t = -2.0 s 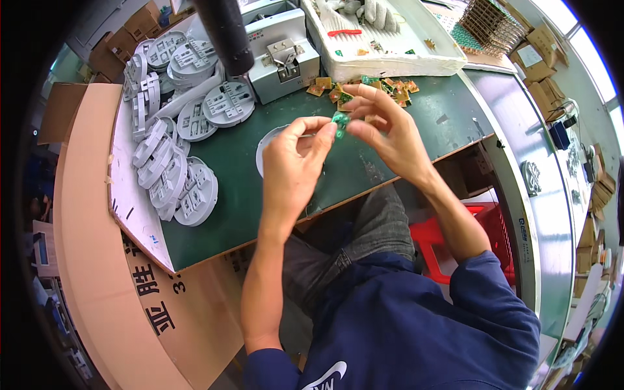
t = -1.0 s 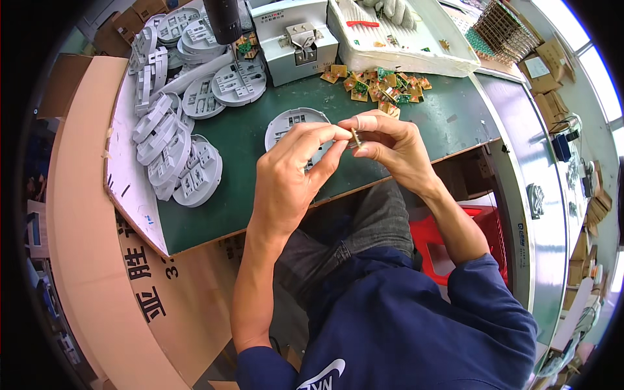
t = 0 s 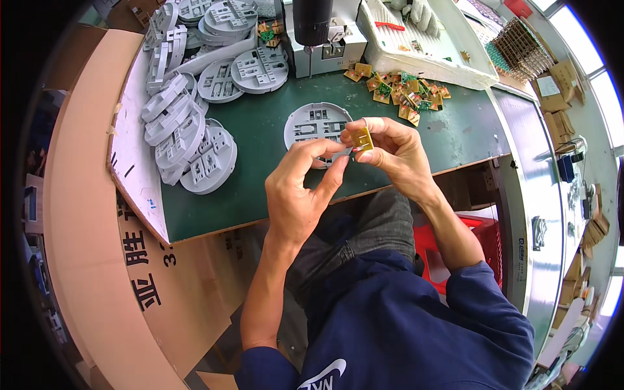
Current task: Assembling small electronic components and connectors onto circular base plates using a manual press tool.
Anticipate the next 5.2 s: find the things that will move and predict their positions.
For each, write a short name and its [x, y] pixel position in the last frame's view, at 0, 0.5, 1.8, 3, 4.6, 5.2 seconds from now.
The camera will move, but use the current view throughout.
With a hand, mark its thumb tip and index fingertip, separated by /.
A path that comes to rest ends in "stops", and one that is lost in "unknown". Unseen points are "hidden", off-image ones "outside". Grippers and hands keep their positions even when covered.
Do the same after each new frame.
black electric screwdriver: [312, 19] [312, 19] [312, 19] [338, 1] [314, 34] [328, 16]
small green circuit board: [362, 139] [355, 141] [321, 110] stops
left hand: [343, 159]/[334, 147] [345, 157]/[337, 149] [349, 160]/[308, 117] [347, 160]/[307, 116] [349, 159]/[310, 115] [291, 99]/[261, 61]
right hand: [357, 159]/[347, 126] [349, 161]/[341, 130] [333, 117]/[325, 98] outside [278, 42]/[285, 19] outside

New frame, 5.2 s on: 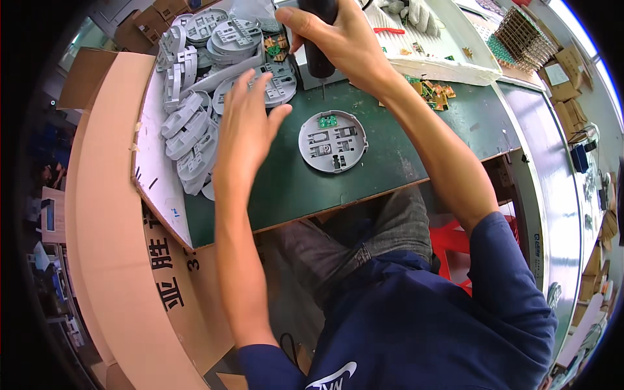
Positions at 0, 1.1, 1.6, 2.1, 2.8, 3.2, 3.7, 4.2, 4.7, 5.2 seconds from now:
black electric screwdriver: [319, 34] [250, 5] stops
grey round base plate: [332, 141] [414, 95] [535, 156] [547, 183] stops
grey round base plate: [270, 85] [278, 150] [331, 150] [327, 144] [332, 136] stops
small green circuit board: hidden hidden hidden hidden [423, 128] [390, 141] [369, 143] [375, 152] [370, 156] [371, 155]
left hand: [298, 112]/[267, 79] [296, 164]/[239, 124] [330, 185]/[299, 141] [354, 177]/[301, 131] [356, 164]/[322, 127] [376, 143]/[388, 136] [365, 151]/[363, 139] [364, 160]/[364, 147] [356, 162]/[357, 149] [357, 164]/[352, 153]
right hand: [277, 15]/[289, 11] [434, 106]/[438, 87] [551, 151]/[557, 151] [409, 125]/[422, 108] [417, 136]/[416, 115] [391, 153]/[388, 120] [379, 158]/[371, 132] [377, 165]/[369, 139] [369, 172]/[360, 146] [366, 174]/[359, 147]

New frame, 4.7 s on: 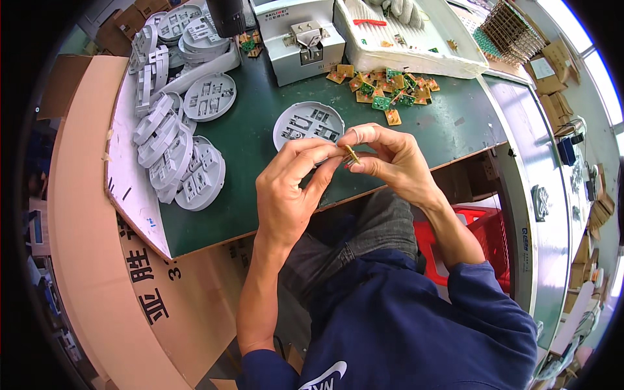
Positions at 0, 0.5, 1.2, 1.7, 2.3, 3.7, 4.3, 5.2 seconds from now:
black electric screwdriver: [227, 17] [227, 17] [227, 17] [227, 17] [227, 17] [229, 6] [311, 6] [311, 45]
grey round base plate: [308, 131] [308, 131] [308, 131] [308, 131] [318, 136] [320, 134] [317, 133] [314, 134]
small green circuit board: [351, 154] [352, 153] [345, 150] [355, 110] [318, 111] stops
left hand: [336, 160]/[337, 148] [337, 163]/[332, 152] [336, 164]/[329, 156] [325, 165]/[289, 109] [348, 156]/[302, 112] [346, 154]/[303, 117] stops
right hand: [350, 170]/[340, 143] [347, 173]/[339, 144] [340, 172]/[337, 140] [354, 129]/[351, 103] [327, 118]/[322, 99] outside outside [274, 27]/[289, 24]

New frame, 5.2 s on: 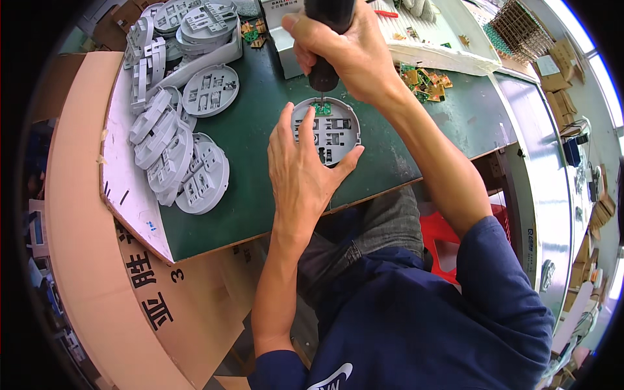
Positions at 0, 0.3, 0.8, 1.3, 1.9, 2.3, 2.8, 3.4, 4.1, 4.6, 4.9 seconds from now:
black electric screwdriver: [327, 34] [321, 37] [313, 17] outside outside stops
grey round base plate: [326, 131] [328, 130] [323, 134] [321, 137] [338, 110] [491, 104] [482, 116] stops
grey round base plate: [211, 91] [211, 91] [211, 91] [212, 87] [266, 102] [286, 108] [307, 127] stops
small green circuit board: hidden hidden hidden hidden [412, 113] [412, 113] [412, 113] [386, 134] [369, 140] [378, 154] [381, 151]
left hand: [357, 150]/[308, 111] [357, 149]/[308, 110] [355, 142]/[307, 106] [217, 106]/[219, 99] [257, 135]/[258, 129] [309, 126]/[258, 87] [327, 148]/[293, 99] [366, 134]/[384, 131] [351, 150]/[357, 136] [360, 161]/[361, 150] [361, 160]/[361, 148]
right hand: [286, 13]/[301, 11] [276, 29]/[293, 30] outside/[278, 1] outside [342, 135]/[339, 111] [509, 97]/[501, 89] [407, 121]/[424, 105] [385, 146]/[380, 116] [374, 152]/[364, 128] [383, 166]/[364, 140] [385, 160]/[363, 137]

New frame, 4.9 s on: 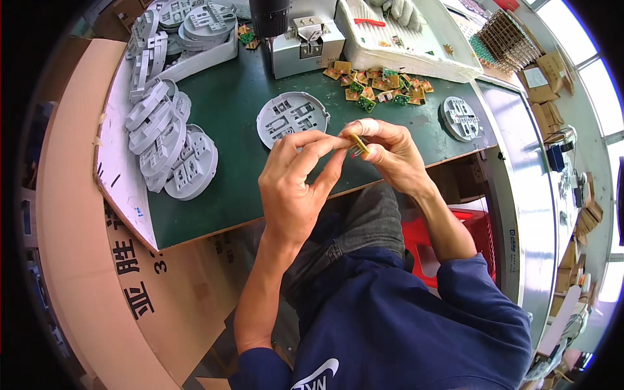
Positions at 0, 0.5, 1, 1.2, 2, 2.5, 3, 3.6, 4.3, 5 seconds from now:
black electric screwdriver: [269, 18] [269, 18] [269, 18] [269, 18] [269, 18] [269, 18] outside [307, 6] [290, 36] [275, 39]
small green circuit board: [359, 144] [353, 140] [277, 99] [281, 104] [282, 108] [289, 105] stops
left hand: [340, 154]/[341, 142] [336, 157]/[328, 140] [322, 144]/[267, 102] [321, 144]/[269, 102] [325, 149]/[276, 108] stops
right hand: [362, 154]/[343, 133] [355, 147]/[339, 127] [287, 104]/[281, 86] [292, 107]/[286, 90] [301, 108]/[294, 101] [274, 12]/outside outside outside [259, 10]/outside [237, 20]/[260, 25]

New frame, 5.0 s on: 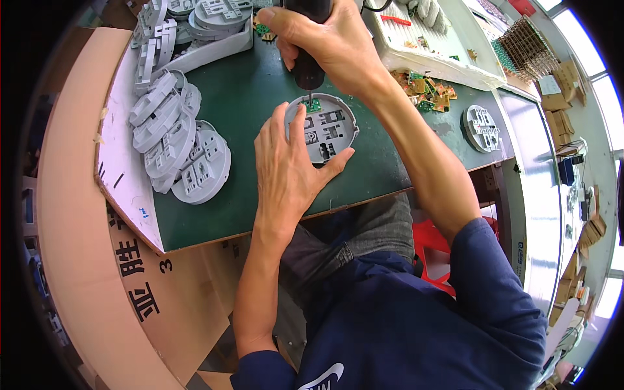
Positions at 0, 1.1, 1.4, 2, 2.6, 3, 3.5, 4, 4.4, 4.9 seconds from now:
black electric screwdriver: [308, 34] outside stops
grey round base plate: [482, 129] [482, 129] [482, 129] [482, 129] [486, 126] [540, 161] [567, 211] stops
grey round base plate: [321, 129] [319, 131] [528, 89] [514, 129] [500, 125] [542, 158] [571, 210] stops
grey round base plate: [223, 11] [223, 11] [223, 11] [223, 11] [223, 11] [223, 11] [229, 6] [201, 21] [256, 81] [282, 101]
small green circuit board: hidden hidden hidden hidden hidden hidden hidden hidden [386, 107] [399, 120]
left hand: [348, 152]/[299, 107] [215, 179]/[199, 162] [157, 165]/[146, 148] [174, 155]/[165, 132] [154, 129]/[138, 113] [162, 79]/[135, 70] [257, 30]/outside [221, 38]/outside [248, 110]/[247, 101] [292, 130]/[287, 125]
right hand: [260, 8]/[284, 16] [327, 168]/[312, 129] [459, 67]/[455, 56] [499, 110]/[489, 102] [468, 134]/[491, 101] [528, 160]/[544, 151] [517, 143]/[531, 120] [424, 151]/[429, 116] [380, 109]/[396, 86] [388, 118]/[394, 108]

